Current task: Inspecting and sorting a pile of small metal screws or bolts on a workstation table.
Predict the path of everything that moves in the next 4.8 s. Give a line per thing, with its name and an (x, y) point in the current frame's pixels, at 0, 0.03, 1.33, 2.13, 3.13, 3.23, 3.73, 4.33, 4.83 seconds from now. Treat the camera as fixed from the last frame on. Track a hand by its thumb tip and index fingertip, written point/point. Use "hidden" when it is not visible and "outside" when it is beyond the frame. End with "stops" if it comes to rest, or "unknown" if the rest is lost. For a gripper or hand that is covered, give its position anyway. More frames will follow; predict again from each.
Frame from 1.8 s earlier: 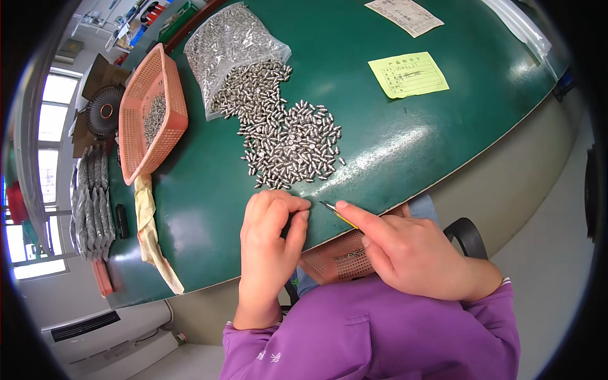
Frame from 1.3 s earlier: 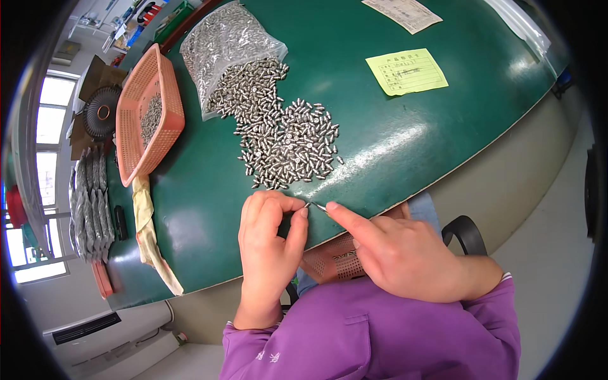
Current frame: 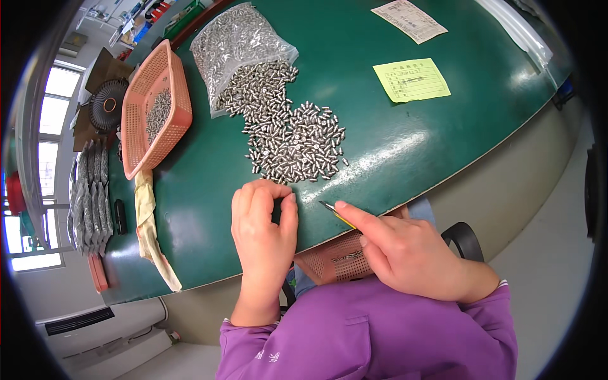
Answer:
yellow utility knife: (344, 218) (344, 218) (330, 212) (352, 213) (334, 209) (333, 209) (357, 214) (342, 215) (333, 210)
left hand: (285, 195)/(281, 195) (285, 195)/(281, 195) (307, 213)/(304, 210) (305, 187)/(304, 183) (314, 211)/(309, 209) (313, 210)/(308, 208) (309, 189)/(303, 181) (309, 211)/(305, 203) (308, 211)/(303, 207)
right hand: (370, 240)/(341, 203) (370, 240)/(341, 203) (368, 244)/(338, 207) (378, 234)/(351, 199) (374, 245)/(344, 207) (372, 245)/(344, 207) (381, 235)/(356, 198) (370, 240)/(344, 206) (366, 243)/(341, 205)

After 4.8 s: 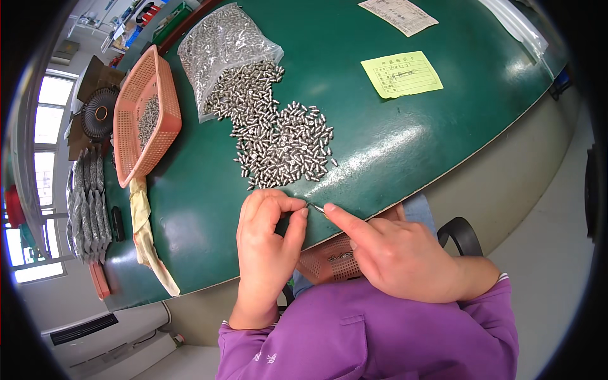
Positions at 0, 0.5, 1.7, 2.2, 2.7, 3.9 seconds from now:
yellow utility knife: (324, 212) (320, 210) (328, 211) (320, 205) (347, 215) (335, 219)
left hand: (299, 213)/(294, 210) (302, 219)/(297, 215) (297, 209)/(293, 207) (299, 207)/(294, 210) (289, 213)/(281, 209) (294, 210)/(290, 208)
right hand: (360, 244)/(332, 207) (362, 245)/(333, 208) (361, 241)/(332, 204) (362, 244)/(330, 203) (367, 237)/(345, 198) (363, 241)/(333, 205)

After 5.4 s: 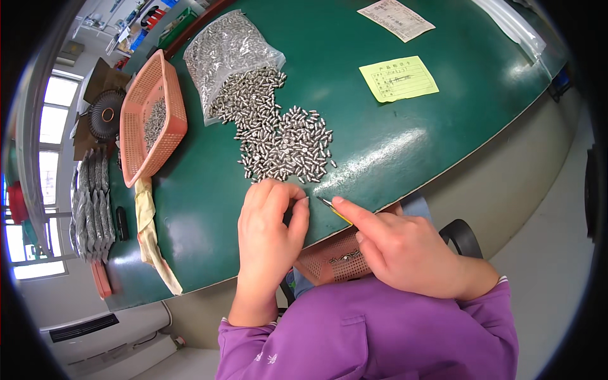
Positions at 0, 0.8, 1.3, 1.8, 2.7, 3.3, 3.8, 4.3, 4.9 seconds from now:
yellow utility knife: (341, 215) (321, 205) (342, 216) (324, 215) (344, 215) (347, 215) (356, 210) (361, 213) (360, 221)
small metal screw: hidden (294, 186) (301, 197) (308, 206) hidden hidden hidden hidden hidden
left hand: (300, 201)/(296, 198) (304, 207)/(297, 210) (290, 194)/(287, 191) (299, 210)/(294, 208) (308, 225)/(303, 217) (298, 194)/(288, 157) (314, 217)/(294, 164) (297, 213)/(266, 157) (277, 208)/(271, 204)
right hand: (367, 236)/(339, 201) (362, 241)/(333, 205) (367, 237)/(340, 201) (356, 246)/(331, 208) (367, 236)/(341, 200) (365, 237)/(342, 198) (372, 229)/(350, 190) (376, 231)/(353, 192) (375, 239)/(351, 202)

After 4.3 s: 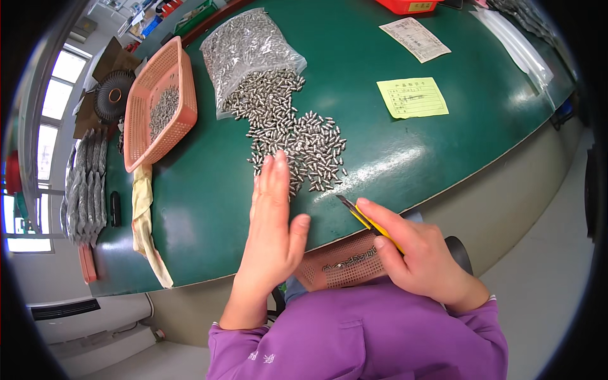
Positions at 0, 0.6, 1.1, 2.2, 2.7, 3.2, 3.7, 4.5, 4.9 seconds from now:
yellow utility knife: (367, 221) (364, 229) (324, 224) (344, 231) (318, 228) stops
small metal screw: hidden (288, 202) (306, 225) hidden hidden hidden hidden hidden hidden
small metal screw: hidden hidden hidden (295, 194) (305, 223) (307, 223) hidden hidden hidden
left hand: (302, 216)/(279, 157) (281, 209)/(276, 204) (301, 229)/(296, 227) (285, 211)/(287, 200) (304, 228)/(295, 224) (306, 229)/(297, 226) (313, 245)/(307, 234) (301, 224)/(293, 222) (302, 226)/(294, 223)
right hand: (378, 239)/(362, 200) (376, 247)/(357, 209) (359, 264)/(331, 224) (365, 251)/(337, 216) (359, 261)/(326, 225) (353, 268)/(327, 222) (358, 258)/(327, 221) (361, 257)/(327, 220) (351, 265)/(325, 220)

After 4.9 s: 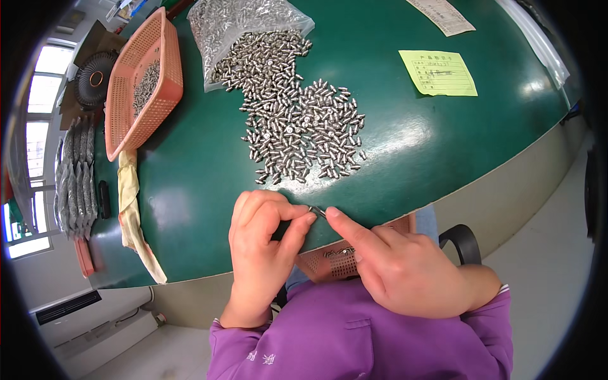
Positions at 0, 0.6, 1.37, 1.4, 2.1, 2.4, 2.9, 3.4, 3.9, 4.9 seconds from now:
yellow utility knife: (325, 215) (323, 212) (349, 222) (348, 222) (329, 211) (327, 212) (335, 209) (336, 209) (330, 211) (317, 210)
small metal screw: hidden hidden hidden hidden (313, 206) (313, 206) (333, 241) hidden hidden hidden
left hand: (307, 215)/(299, 214) (307, 216)/(300, 214) (296, 193)/(295, 189) (295, 197)/(295, 193) (304, 213)/(301, 210) (305, 212)/(300, 212) (312, 232)/(311, 228) (288, 195)/(280, 193) (300, 213)/(298, 204) (302, 213)/(294, 210)
right hand: (363, 261)/(336, 211) (366, 261)/(334, 212) (379, 248)/(349, 209) (379, 248)/(348, 209) (369, 255)/(342, 210) (365, 257)/(339, 210) (370, 258)/(345, 206) (377, 251)/(343, 209) (371, 252)/(341, 208) (351, 261)/(329, 211)

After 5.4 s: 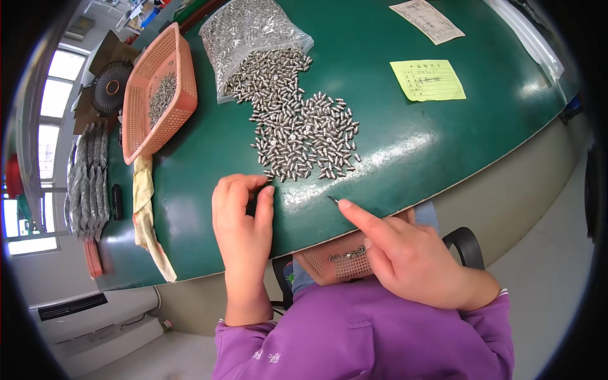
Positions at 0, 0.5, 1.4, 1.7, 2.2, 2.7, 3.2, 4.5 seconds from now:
yellow utility knife: (337, 202) (324, 214) (320, 210) (334, 208) (332, 210) (325, 208) (322, 208) (331, 208)
small metal screw: (269, 180) (313, 211) hidden hidden hidden hidden hidden hidden
left hand: (268, 191)/(260, 186) (307, 216)/(300, 213) (310, 223)/(305, 216) (290, 196)/(277, 184) (300, 209)/(298, 203) (304, 212)/(300, 207) (305, 212)/(299, 210) (297, 213)/(299, 207)
right hand: (374, 242)/(346, 204) (364, 256)/(334, 215) (354, 252)/(333, 206) (373, 246)/(343, 208) (371, 247)/(340, 209) (362, 254)/(335, 209) (358, 256)/(330, 209) (367, 251)/(341, 205)

